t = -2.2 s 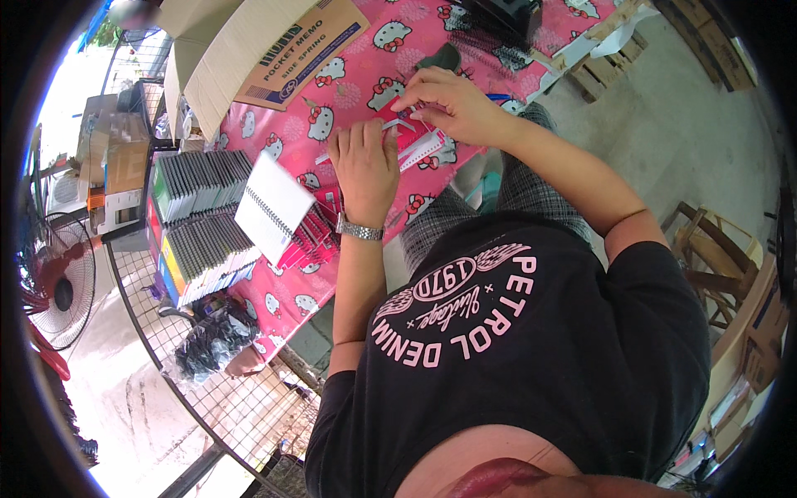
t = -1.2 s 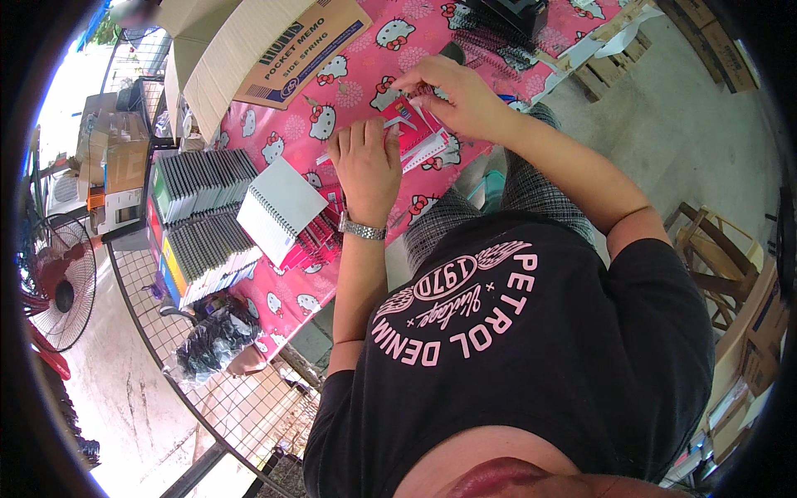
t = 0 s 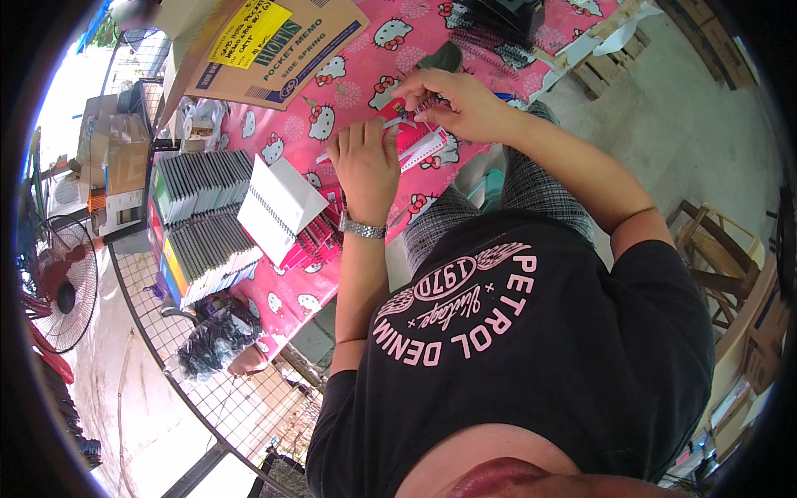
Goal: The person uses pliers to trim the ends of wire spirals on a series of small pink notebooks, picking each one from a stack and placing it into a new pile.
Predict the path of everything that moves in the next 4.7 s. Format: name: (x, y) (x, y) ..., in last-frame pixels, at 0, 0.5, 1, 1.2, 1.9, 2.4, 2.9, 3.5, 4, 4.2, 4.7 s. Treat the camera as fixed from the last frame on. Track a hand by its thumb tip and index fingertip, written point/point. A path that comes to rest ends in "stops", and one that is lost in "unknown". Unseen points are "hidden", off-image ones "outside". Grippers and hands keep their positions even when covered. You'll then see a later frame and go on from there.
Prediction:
blue-handled pliers: (504, 96) (504, 96) (504, 96) (504, 96) (504, 96) (504, 96) (469, 116) (383, 157) (373, 156) (371, 156) (434, 121)
dark green rubber pad: (442, 57) (442, 57) (434, 66) (409, 99) (407, 91) (378, 109) (425, 82) stops
small pink notebook: (403, 134) (410, 134) (396, 124) (391, 139) (389, 138) (386, 139) (387, 122) (383, 113) (385, 107) (385, 111) (233, 213)
black wire spiral: (430, 103) (409, 117) (451, 96) (431, 117) (426, 119) (377, 125) (376, 101) (370, 102) (371, 97) (373, 100) (214, 227)
left hand: (390, 129)/(380, 119) (401, 132)/(388, 114) (396, 130)/(376, 120) (396, 136)/(375, 126) (400, 132)/(372, 121) (372, 136)/(349, 127) (354, 132)/(345, 127) (351, 133)/(344, 130) (352, 145)/(342, 129) (353, 147)/(347, 136) (233, 252)/(226, 250)
right hand: (420, 112)/(395, 94) (412, 124)/(399, 102) (437, 74)/(440, 52) (421, 92)/(390, 99) (413, 104)/(386, 102) (391, 110)/(368, 110) (468, 124)/(462, 88) (403, 172)/(377, 129) (392, 168)/(372, 133) (392, 170)/(377, 144) (430, 119)/(426, 91)

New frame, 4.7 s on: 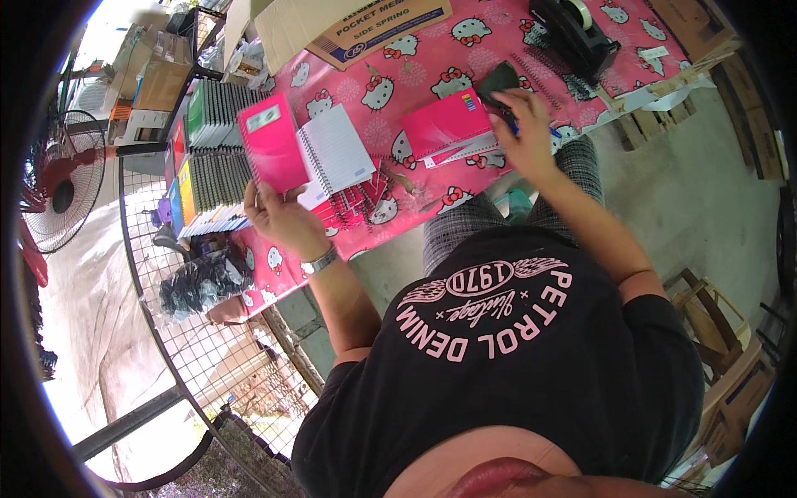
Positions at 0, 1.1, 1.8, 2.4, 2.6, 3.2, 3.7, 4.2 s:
blue-handled pliers: (508, 120) (555, 128) stops
small pink notebook: (273, 146) (296, 173) stops
small pink notebook: (445, 123) (445, 123) (447, 115) (460, 117) (461, 117) (474, 123) (468, 124) (453, 121)
black wire spiral: (248, 153) (313, 166) stops
black wire spiral: hidden hidden (532, 94) (494, 88) (493, 91) (492, 97) (505, 106) (505, 106)
left hand: (258, 185)/(251, 182) (289, 206)/(288, 210) (458, 145)/(463, 130) (450, 103)/(449, 88) (454, 104)/(451, 90) (468, 110)/(467, 94) (470, 118)/(464, 102) (465, 119)/(448, 102)
right hand: (494, 118)/(500, 91) (459, 82)/(453, 71) (513, 92)/(503, 73) (491, 88)/(477, 73) (489, 94)/(476, 79) (491, 109)/(482, 86) (484, 85)/(483, 87) (499, 73)/(477, 72)

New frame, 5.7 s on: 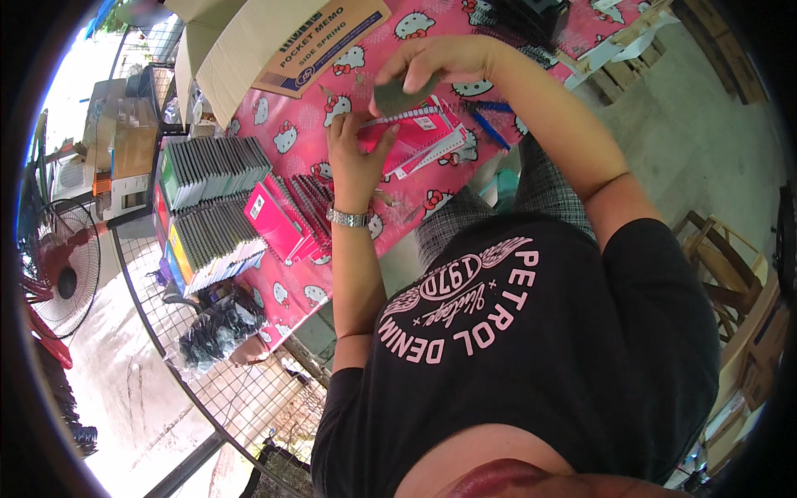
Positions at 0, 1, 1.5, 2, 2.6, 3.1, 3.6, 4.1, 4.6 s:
blue-handled pliers: (486, 118) (486, 118) (466, 131) (386, 158) (481, 107) (485, 127) stops
dark green rubber pad: (403, 95) (457, 64) stops
small pink notebook: (403, 134) (393, 119) (392, 120) (395, 108) (223, 212) (271, 218) (260, 216) (260, 218) (234, 220)
stack of pink spiral notebooks: (291, 218) (291, 218) (291, 218) (291, 218) (291, 218) (290, 223) (284, 216) (283, 222) (254, 227)
black wire spiral: (415, 113) (384, 103) (381, 101) (383, 99) (254, 176) (296, 191) (285, 172) (276, 175) (251, 179)
left hand: (395, 130)/(372, 118) (367, 124)/(359, 122) (364, 130)/(351, 123) (360, 139)/(353, 126) (233, 196)/(226, 183) (258, 202)/(249, 201) (258, 202)/(252, 206) (261, 201)/(268, 201) (239, 200)/(236, 197)
right hand: (400, 95)/(378, 100) (457, 75)/(451, 42) (473, 145)/(462, 104) (401, 169)/(379, 132) (484, 119)/(478, 92) (311, 201)/(308, 175) (288, 211)/(295, 194) (277, 220)/(284, 210) (252, 230)/(275, 184)

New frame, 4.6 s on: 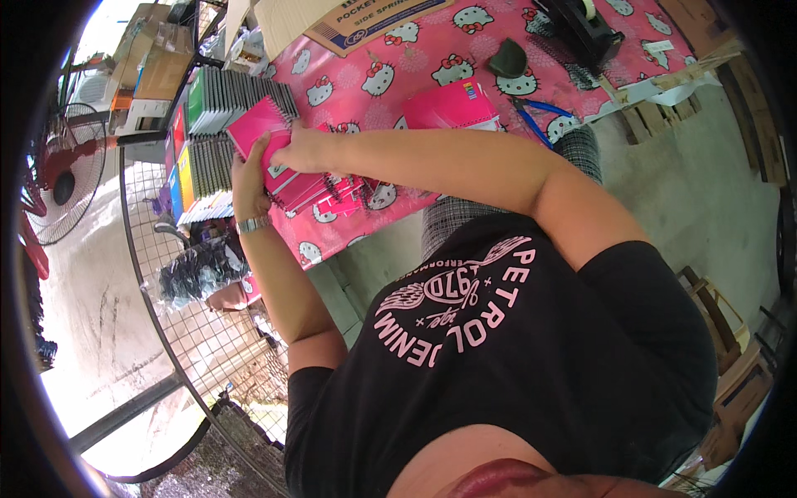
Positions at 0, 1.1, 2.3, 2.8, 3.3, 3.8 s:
small pink notebook: (264, 137) (468, 93) (289, 233) (280, 233) (280, 233) hidden
stack of pink spiral notebooks: (276, 156) (451, 72) (296, 231) (288, 232) (288, 232) hidden
stack of pink spiral notebooks: (326, 189) (326, 189) (326, 189) (326, 189) (320, 170) (278, 119)
black wire spiral: (281, 115) hidden (318, 221) (308, 223) hidden hidden
left hand: (264, 132)/(260, 130) (470, 105)/(408, 60) (292, 224)/(296, 221) (273, 205)/(263, 204) (319, 151)/(319, 156) (282, 108)/(295, 101)
right hand: (270, 163)/(302, 127) (479, 132)/(478, 44) (389, 157)/(365, 114) (352, 142)/(360, 116) (327, 155)/(351, 140) (297, 117)/(312, 57)

